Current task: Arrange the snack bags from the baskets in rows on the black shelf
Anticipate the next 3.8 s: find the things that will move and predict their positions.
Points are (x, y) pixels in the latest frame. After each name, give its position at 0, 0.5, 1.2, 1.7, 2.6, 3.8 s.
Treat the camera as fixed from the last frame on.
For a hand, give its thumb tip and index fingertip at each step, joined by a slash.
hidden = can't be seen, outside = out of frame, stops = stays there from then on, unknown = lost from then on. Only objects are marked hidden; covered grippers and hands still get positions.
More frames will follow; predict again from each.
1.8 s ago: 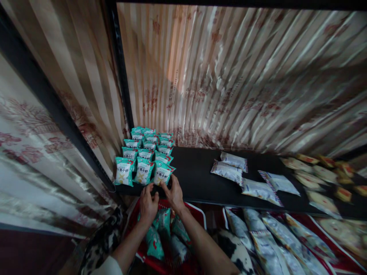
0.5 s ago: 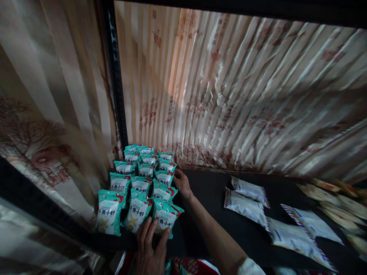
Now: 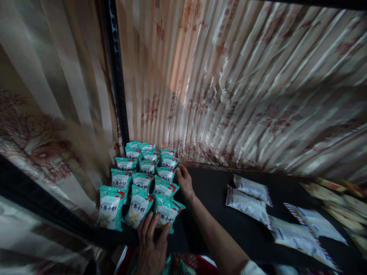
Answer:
teal snack bag: (166, 213) (166, 212) (166, 211) (163, 212) (160, 207) (159, 211)
left hand: (162, 233)/(170, 225) (162, 234)/(169, 225) (159, 235)/(168, 225) (161, 234)/(168, 227) (160, 226)/(166, 217) (165, 247)/(169, 232)
right hand: (177, 170)/(176, 167) (170, 174)/(171, 174) (172, 188)/(172, 187) (171, 188)/(171, 187) (178, 190)/(182, 179) (174, 230)/(176, 212)

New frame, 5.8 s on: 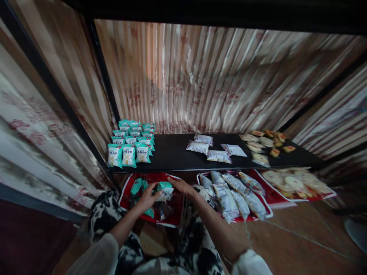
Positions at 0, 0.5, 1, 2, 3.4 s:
teal snack bag: (164, 191) (165, 178) (169, 158) (161, 131) (161, 133)
left hand: (160, 191)/(160, 184) (162, 175)/(161, 174) (166, 153)/(166, 156) (162, 136)/(161, 134) (146, 187)/(146, 183)
right hand: (168, 177)/(168, 189) (171, 182)/(168, 180) (173, 160)/(171, 160) unknown

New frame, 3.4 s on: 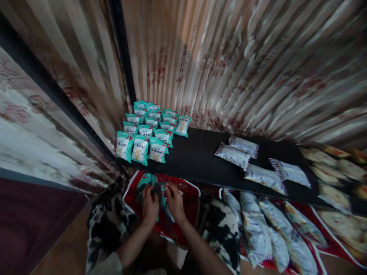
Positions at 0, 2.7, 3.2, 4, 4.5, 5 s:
teal snack bag: (160, 193) (186, 205) (196, 180) (189, 134) (184, 130) (185, 130)
left hand: (154, 194)/(155, 187) (178, 180)/(173, 191) (188, 176)/(185, 172) (186, 148)/(184, 138) (183, 145)/(182, 136) (183, 147)/(183, 139)
right hand: (166, 187)/(163, 186) (191, 208)/(185, 196) (202, 183)/(194, 179) (189, 141)/(192, 135) (185, 137)/(187, 132) unknown

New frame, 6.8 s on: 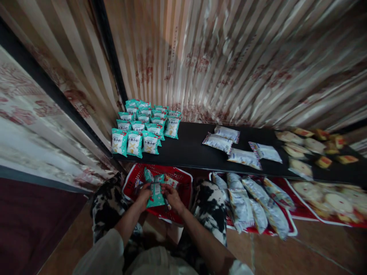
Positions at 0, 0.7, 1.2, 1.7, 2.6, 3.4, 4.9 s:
teal snack bag: (155, 196) (158, 194) (162, 191) (171, 181) (180, 144) (173, 134) (172, 134)
left hand: (153, 195)/(152, 183) (155, 189)/(160, 189) (155, 189)/(162, 192) (169, 189)/(170, 185) (174, 149)/(172, 146) (172, 147)/(170, 139) unknown
right hand: (163, 190)/(160, 187) (170, 190)/(162, 184) (168, 185)/(164, 180) (178, 174)/(175, 172) (185, 148)/(188, 143) (176, 139)/(179, 136) unknown

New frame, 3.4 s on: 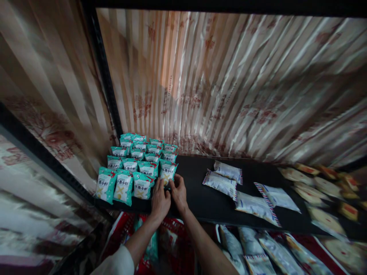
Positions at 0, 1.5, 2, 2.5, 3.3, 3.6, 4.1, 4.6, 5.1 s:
teal snack bag: hidden hidden hidden (148, 242) (149, 271) outside (163, 253) (176, 207) (169, 186)

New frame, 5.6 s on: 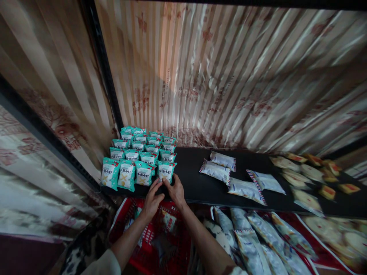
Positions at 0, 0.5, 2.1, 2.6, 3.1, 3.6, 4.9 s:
teal snack bag: hidden hidden hidden (146, 223) (151, 236) (166, 207) (163, 181)
right hand: (165, 178)/(170, 173) (165, 178)/(171, 173) (146, 226)/(145, 225) (154, 227)/(152, 216) unknown

